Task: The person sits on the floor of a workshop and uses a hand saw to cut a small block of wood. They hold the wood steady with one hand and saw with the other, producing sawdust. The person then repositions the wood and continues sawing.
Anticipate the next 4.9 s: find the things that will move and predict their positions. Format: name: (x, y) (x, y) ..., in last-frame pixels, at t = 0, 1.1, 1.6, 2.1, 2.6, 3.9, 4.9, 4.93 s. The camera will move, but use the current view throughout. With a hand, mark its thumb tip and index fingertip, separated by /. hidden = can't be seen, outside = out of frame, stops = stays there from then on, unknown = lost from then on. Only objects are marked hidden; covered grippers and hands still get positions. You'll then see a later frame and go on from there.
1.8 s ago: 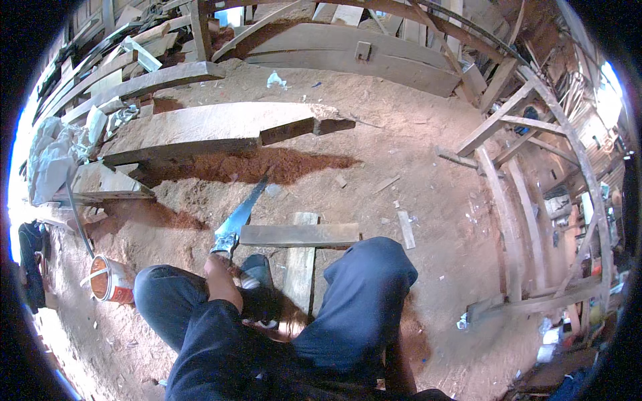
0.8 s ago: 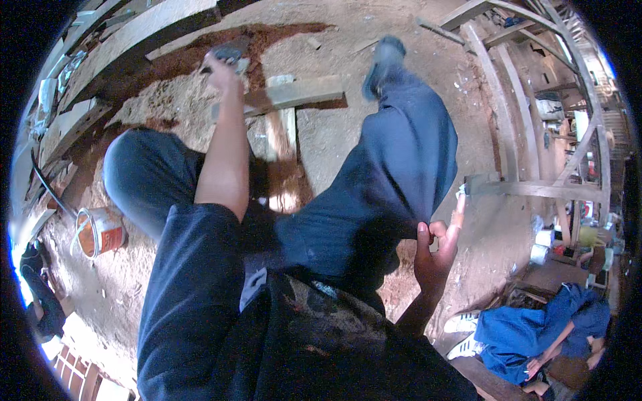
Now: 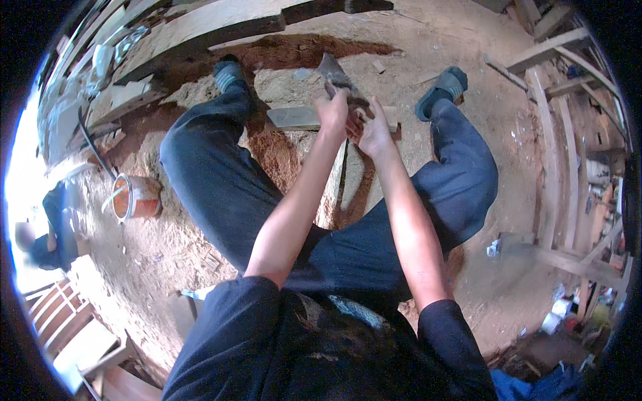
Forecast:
hand saw with blue and black handle: (339, 82) (334, 85) (378, 107) (360, 120) (363, 133) (354, 134) (357, 139) (357, 139)
short flat grey wooden block: (319, 118) (324, 120) (332, 113) (345, 109) (345, 109) (336, 113) stops
left hand: (345, 89)/(348, 93) (342, 140)/(328, 112) (339, 127)/(338, 101) (301, 87)/(316, 73) (314, 96)/(315, 88) (347, 109)/(339, 104) stops
right hand: (372, 97)/(354, 105) (337, 109)/(339, 108) (379, 138)/(379, 147) (357, 144)/(361, 153) (364, 162)/(368, 169) (346, 171)/(352, 175) (351, 173)/(358, 183) (351, 173)/(358, 183)

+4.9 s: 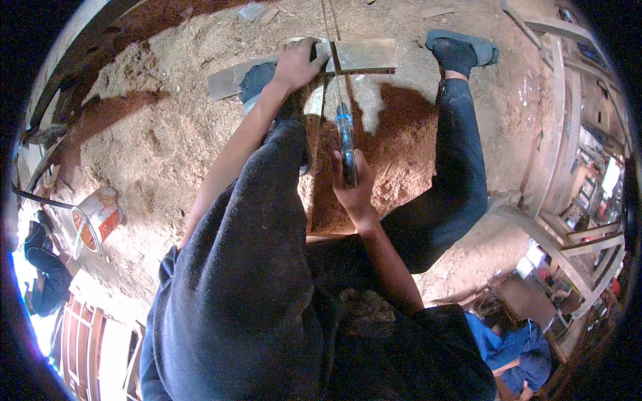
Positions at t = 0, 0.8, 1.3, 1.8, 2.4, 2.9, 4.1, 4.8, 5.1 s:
hand saw with blue and black handle: (341, 105) (341, 101) (339, 103) (338, 103) (337, 103) (337, 97) (341, 98) (338, 92) (340, 93)
right hand: (334, 154)/(344, 168) (331, 150)/(338, 161) (332, 152)/(338, 162) (331, 152)/(336, 160) (331, 154)/(332, 159) (326, 149)/(330, 146) (331, 158)/(335, 157) (331, 150)/(333, 148) (332, 150)/(334, 146)

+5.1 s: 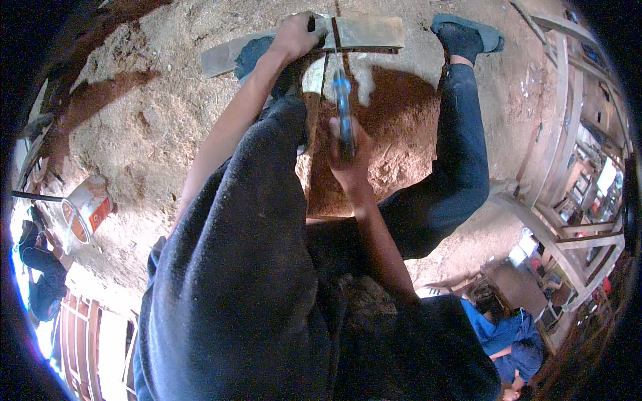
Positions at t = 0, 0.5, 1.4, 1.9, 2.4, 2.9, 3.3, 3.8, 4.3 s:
hand saw with blue and black handle: (340, 73) (342, 90) (351, 91) (372, 86) (358, 97) (357, 107) (357, 102) (356, 78) (358, 110)
short flat grey wooden block: (304, 37) (303, 37) (301, 40) (321, 44) (323, 43) (321, 44) (321, 44) (323, 41) (319, 44)
left hand: (325, 30)/(316, 22) (321, 31)/(312, 24) (323, 55)/(312, 22) (344, 61)/(335, 26) (338, 64)/(327, 22) stops
right hand: (331, 133)/(333, 129) (334, 138)/(336, 138) (355, 148)/(357, 143) (373, 135)/(375, 140) (346, 148)/(368, 119) (351, 159)/(367, 132) (352, 147)/(365, 123) (350, 131)/(365, 107) (355, 151)/(367, 129)

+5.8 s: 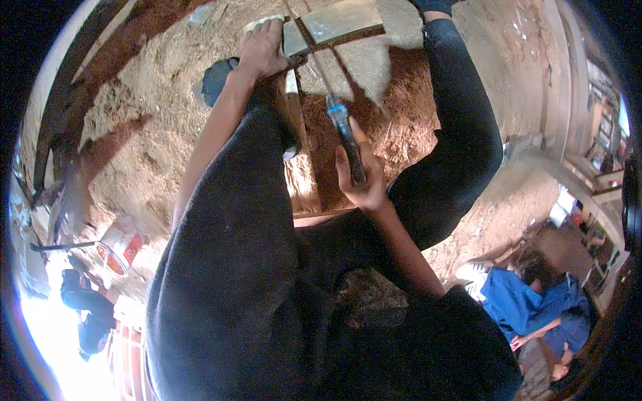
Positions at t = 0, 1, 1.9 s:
hand saw with blue and black handle: (332, 98) (331, 81) (328, 92)
left hand: (294, 55)/(280, 22) (305, 61)/(286, 16) (299, 55)/(283, 21)

